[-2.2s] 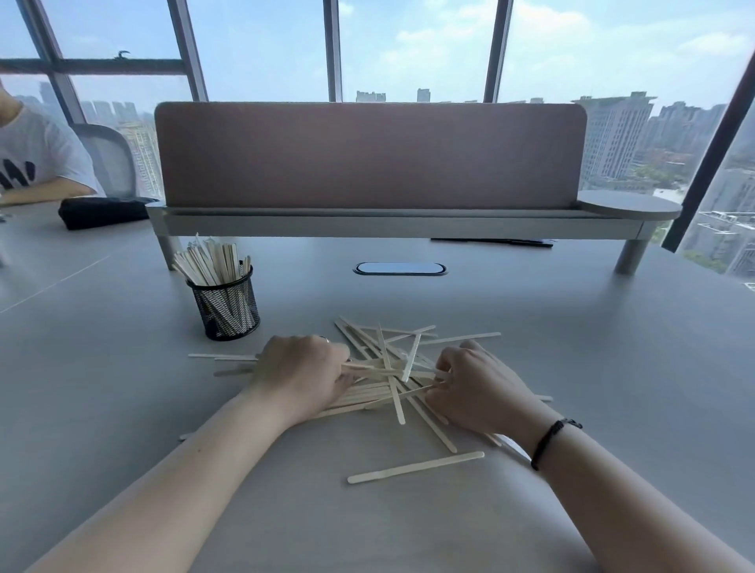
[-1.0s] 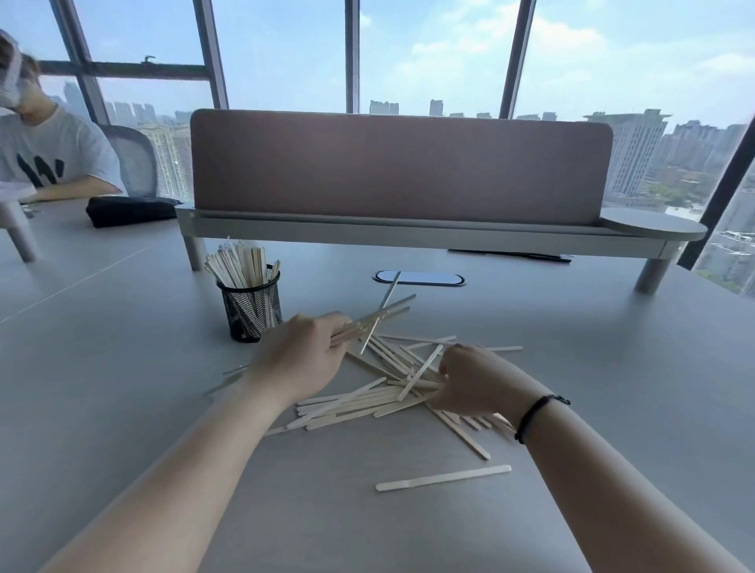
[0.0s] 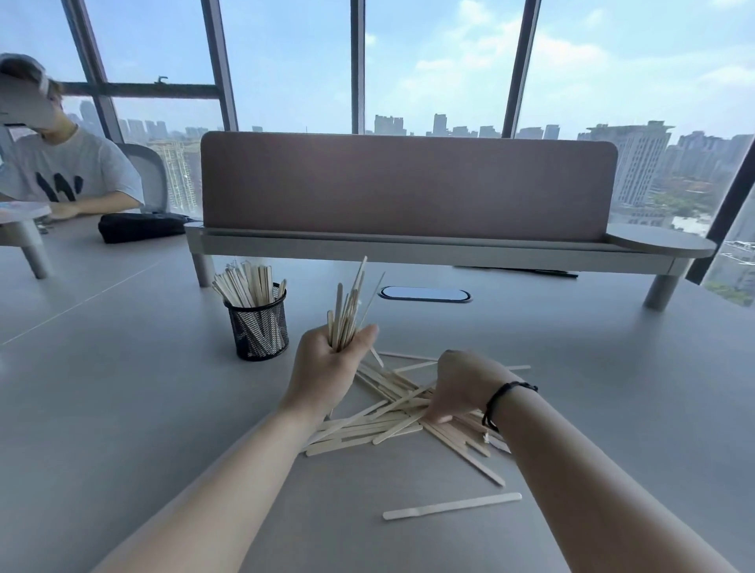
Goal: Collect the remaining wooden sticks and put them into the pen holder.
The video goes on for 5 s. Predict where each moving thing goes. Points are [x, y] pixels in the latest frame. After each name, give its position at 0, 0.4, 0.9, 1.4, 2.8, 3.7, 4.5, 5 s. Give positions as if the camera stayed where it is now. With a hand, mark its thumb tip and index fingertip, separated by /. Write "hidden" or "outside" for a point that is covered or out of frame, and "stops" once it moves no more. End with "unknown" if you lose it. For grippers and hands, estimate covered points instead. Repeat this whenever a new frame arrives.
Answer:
bunch of wooden sticks: [340, 337] [341, 350] [319, 339] [319, 336] [332, 345] [305, 337] [258, 326] [240, 324]
bunch of wooden sticks: [464, 416] [461, 415] [461, 370] [460, 323] [463, 331] [419, 327] [312, 273] [253, 267]
left hand: [375, 328]/[339, 364] [376, 341]/[338, 371] [351, 316]/[321, 361] [352, 322]/[322, 359] [369, 333]/[330, 370] [332, 300]/[310, 350] [282, 302]/[276, 341] [258, 296]/[271, 314]
right hand: [445, 413]/[451, 399] [437, 404]/[450, 402] [454, 375]/[458, 378] [425, 293]/[451, 325] [434, 297]/[439, 331] [401, 315]/[426, 340] [298, 227]/[309, 258] [235, 230]/[242, 249]

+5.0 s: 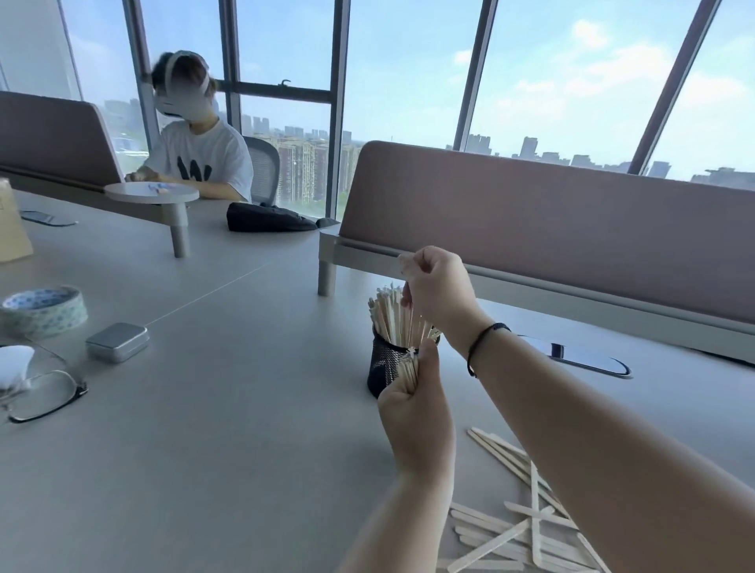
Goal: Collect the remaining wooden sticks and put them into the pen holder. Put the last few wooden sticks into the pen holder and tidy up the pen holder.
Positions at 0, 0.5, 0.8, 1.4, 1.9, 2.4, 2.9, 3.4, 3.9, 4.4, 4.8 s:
bunch of wooden sticks: [408, 373] [394, 361] [415, 276] [416, 304] hidden hidden hidden hidden hidden hidden hidden
bundle of wooden sticks: hidden hidden hidden hidden [528, 547] [563, 565] outside [559, 562] [556, 543] [562, 550] outside
left hand: [433, 343]/[448, 370] [423, 330]/[435, 381] [379, 202]/[400, 277] [439, 230]/[432, 289] [479, 286]/[472, 267] [643, 549]/[589, 459] outside/[588, 479] outside/[616, 506] outside/[595, 506] outside/[603, 526] outside/[659, 535]
right hand: [404, 256]/[408, 279] [426, 264]/[415, 267] [582, 389]/[579, 384] [639, 523]/[654, 515] [653, 501]/[659, 502] [664, 529]/[651, 495] [624, 509]/[604, 457] outside/[616, 554] outside outside outside

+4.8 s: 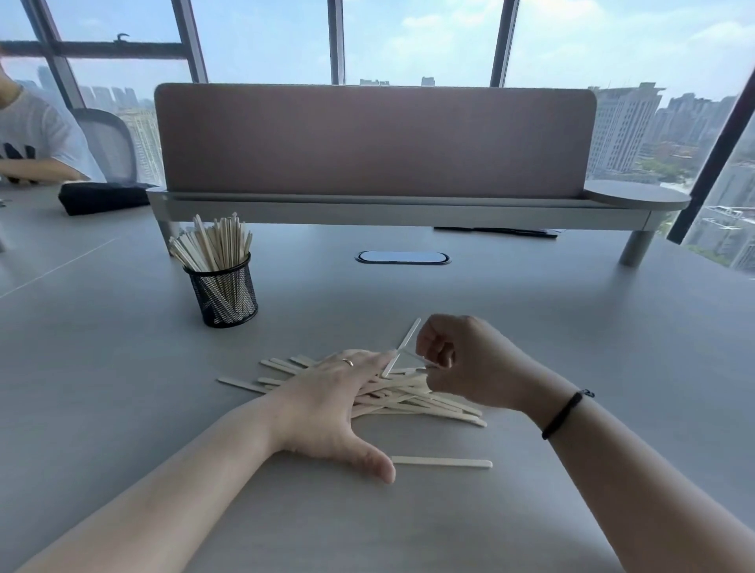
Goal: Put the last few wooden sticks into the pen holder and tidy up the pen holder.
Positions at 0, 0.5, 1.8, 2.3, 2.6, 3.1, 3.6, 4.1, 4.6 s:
bundle of wooden sticks: [336, 388] [325, 386] [330, 375] [332, 374] [330, 369] [323, 362] [304, 326] [313, 327] [312, 355]
bundle of wooden sticks: [425, 399] [423, 391] [416, 371] [424, 371] [421, 365] [427, 357] [471, 310] [447, 323] [425, 357]
left hand: [392, 477]/[401, 349] [368, 430]/[370, 347] [362, 375]/[366, 362] [364, 371]/[365, 363] [366, 369]/[367, 356] [390, 380]/[346, 360] [337, 326]/[275, 349] [355, 311]/[323, 358] [353, 313]/[320, 353]
right hand: [432, 376]/[421, 358] [402, 452]/[391, 345] [382, 375]/[409, 358] [378, 381]/[411, 361] [379, 375]/[414, 364] [403, 351]/[418, 355] [453, 303]/[488, 324] [421, 274]/[458, 322] [388, 314]/[434, 349]

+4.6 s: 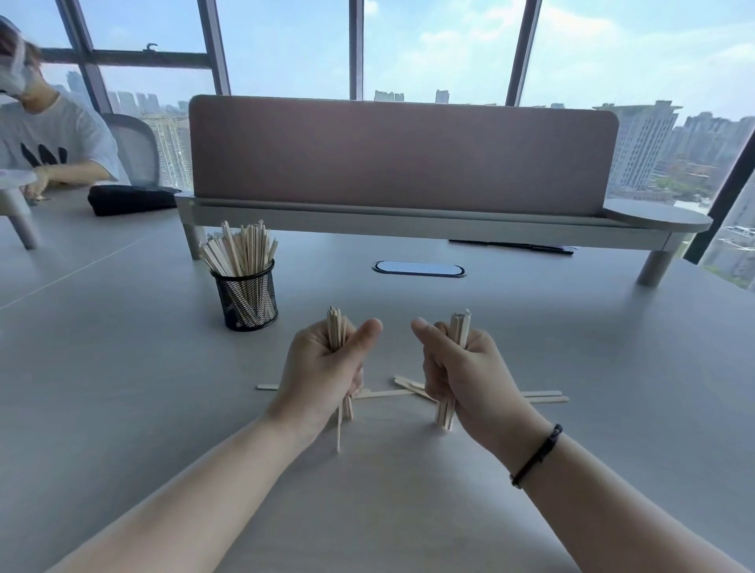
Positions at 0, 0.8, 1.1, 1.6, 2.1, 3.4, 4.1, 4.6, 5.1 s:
bundle of wooden sticks: [340, 363] [301, 345] [236, 322] [201, 318] [200, 316] [236, 256] hidden hidden hidden
bundle of wooden sticks: [452, 370] [405, 362] [326, 345] [223, 228] [224, 256] hidden hidden hidden hidden
few wooden sticks: [366, 393] [366, 393] [366, 393] [366, 393] [366, 393] [366, 393] [326, 402] [358, 383] [359, 381]
few wooden sticks: [431, 392] [431, 392] [431, 392] [431, 392] [431, 392] [431, 392] [431, 392] [479, 402] [479, 402]
left hand: [379, 323]/[346, 361] [332, 301]/[300, 349] [254, 273]/[225, 319] [195, 262]/[189, 313] [218, 271]/[187, 311] [204, 270]/[210, 272] [352, 414]/[332, 387] [373, 387]/[371, 389] [373, 376]/[378, 379]
right hand: [412, 325]/[458, 362] [379, 308]/[418, 343] [299, 292]/[333, 326] [213, 150]/[233, 208] [233, 235]/[209, 244] [222, 228]/[252, 245] [426, 369]/[437, 334] [465, 397]/[463, 392] [468, 396]/[466, 395]

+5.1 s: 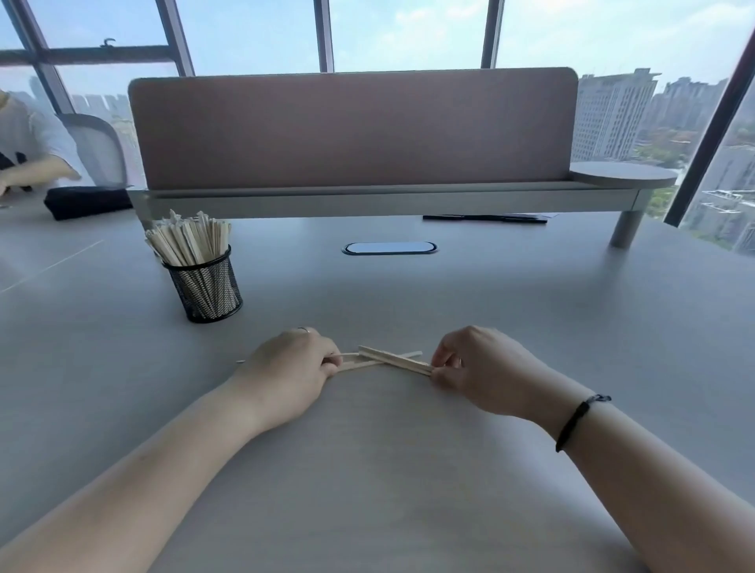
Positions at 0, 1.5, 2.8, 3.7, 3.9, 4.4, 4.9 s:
few wooden sticks: [330, 365] [324, 357] [372, 344] [373, 350] [389, 373] [372, 394] [325, 322]
few wooden sticks: [434, 371] [408, 351] [459, 323] [474, 331] [456, 339] stops
left hand: [335, 356]/[341, 360] [326, 359]/[355, 342] [426, 347]/[377, 372] [399, 358]/[391, 351] [450, 422]/[409, 386] [396, 415]/[386, 421] [369, 291]/[326, 331]
right hand: [432, 368]/[431, 368] [413, 354]/[432, 365] [444, 277]/[460, 315] [458, 274]/[499, 323] [437, 296]/[476, 345] [437, 294]/[477, 343] [442, 281]/[478, 331]

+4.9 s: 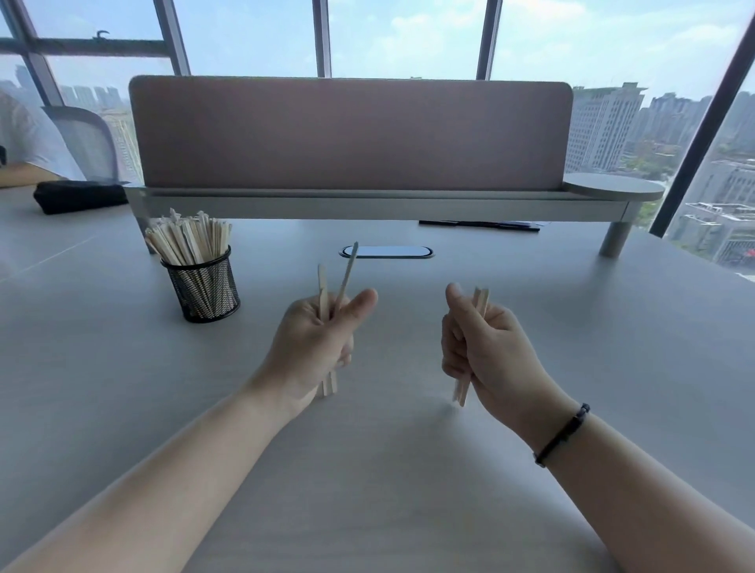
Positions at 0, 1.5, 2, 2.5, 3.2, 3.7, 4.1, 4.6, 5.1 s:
black mesh pen holder: [203, 287] [203, 287] [203, 287] [203, 287] [203, 287] [209, 286] [232, 303] [243, 297] [278, 259]
few wooden sticks: [330, 325] [159, 308] [153, 309] [160, 291] [197, 250] hidden hidden hidden hidden
few wooden sticks: [471, 346] [186, 196] [169, 241] hidden hidden hidden hidden hidden hidden
left hand: [373, 295]/[330, 333] [149, 267]/[137, 286] [120, 256]/[129, 277] [44, 228]/[114, 211] [155, 277]/[161, 268] [187, 288]/[177, 265] [214, 313]/[220, 277] [256, 311]/[231, 281] [284, 274]/[267, 253]
right hand: [444, 287]/[478, 336] [180, 158]/[179, 165] [160, 211]/[150, 213] [128, 252]/[162, 265] [191, 233]/[205, 241] [192, 285]/[228, 247] [207, 322]/[251, 278] [229, 312]/[264, 279] [263, 271]/[294, 248]

